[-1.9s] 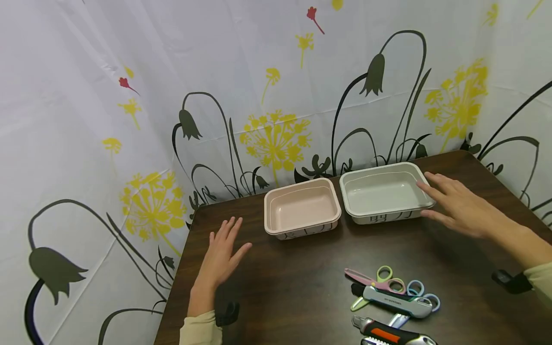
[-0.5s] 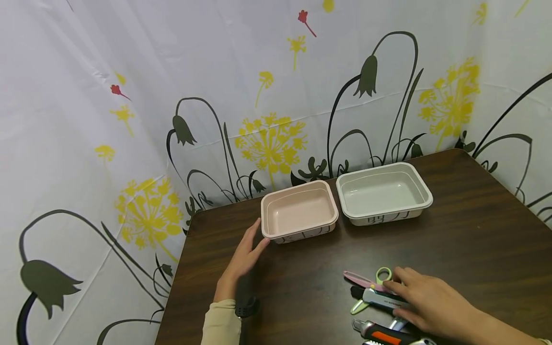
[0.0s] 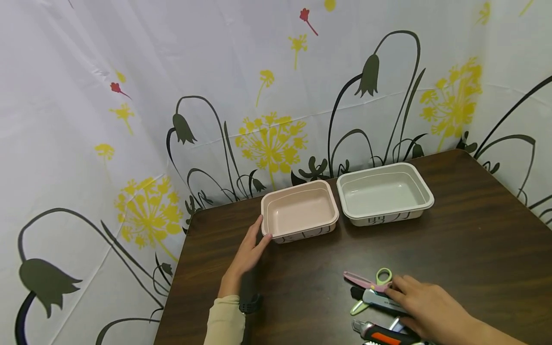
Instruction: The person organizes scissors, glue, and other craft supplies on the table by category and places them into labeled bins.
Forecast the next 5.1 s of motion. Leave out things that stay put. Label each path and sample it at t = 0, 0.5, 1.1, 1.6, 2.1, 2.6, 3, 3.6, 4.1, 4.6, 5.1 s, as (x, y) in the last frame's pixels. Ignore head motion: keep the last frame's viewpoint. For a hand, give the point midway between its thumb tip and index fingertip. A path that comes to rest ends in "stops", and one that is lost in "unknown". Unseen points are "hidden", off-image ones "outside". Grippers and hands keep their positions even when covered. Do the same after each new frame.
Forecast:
grey utility knife with black tip: (388, 302) (389, 302) (388, 301) (381, 289) (363, 260) (343, 233) (333, 221) (315, 220) (310, 221) stops
right hand: (377, 303) (379, 302) (380, 298) (375, 289) (357, 262) (339, 233) (329, 221) (309, 219) (303, 220) stops

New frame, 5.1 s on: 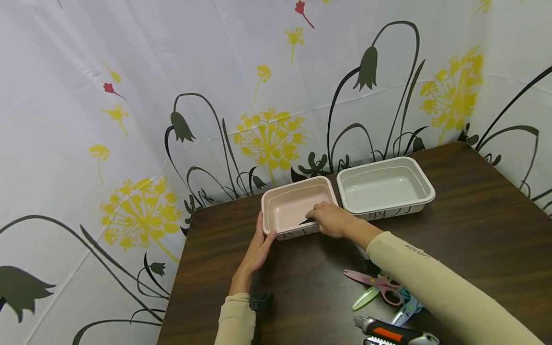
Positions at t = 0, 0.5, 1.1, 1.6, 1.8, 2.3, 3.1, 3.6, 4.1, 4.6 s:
right hand: (302, 218) (302, 219) (302, 219) (301, 215) (301, 217) (324, 234) (363, 298) (372, 326) (378, 337) (380, 338)

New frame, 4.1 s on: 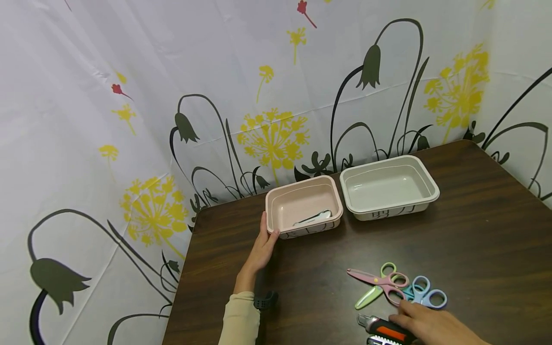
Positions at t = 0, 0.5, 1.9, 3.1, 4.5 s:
black and orange utility knife: (398, 332) (397, 332) (395, 332) (354, 270) (317, 215)
right hand: (381, 336) (383, 337) (383, 335) (341, 268) (313, 214)

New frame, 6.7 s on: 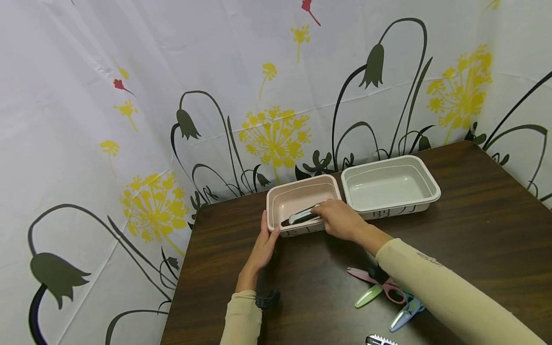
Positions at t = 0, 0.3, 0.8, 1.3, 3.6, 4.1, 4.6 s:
right hand: (307, 213) (308, 218) (320, 237) (350, 289) unknown

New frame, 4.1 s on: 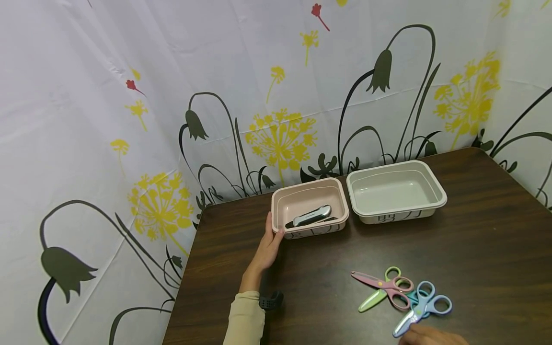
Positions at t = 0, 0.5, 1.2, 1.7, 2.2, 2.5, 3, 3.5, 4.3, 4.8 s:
slim black and silver utility knife: hidden hidden (377, 295) (362, 252) (351, 224) (343, 216) (333, 216) stops

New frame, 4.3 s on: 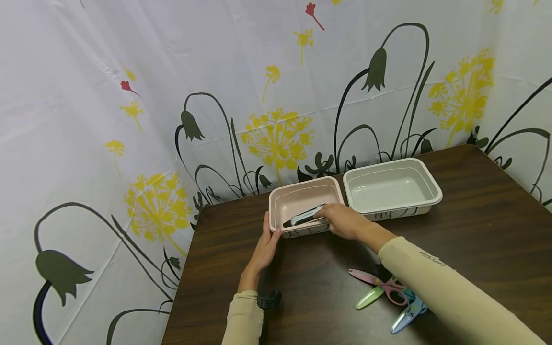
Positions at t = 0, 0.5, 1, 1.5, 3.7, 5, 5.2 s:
right hand: (311, 216) (323, 205) (337, 213) (346, 263) unknown

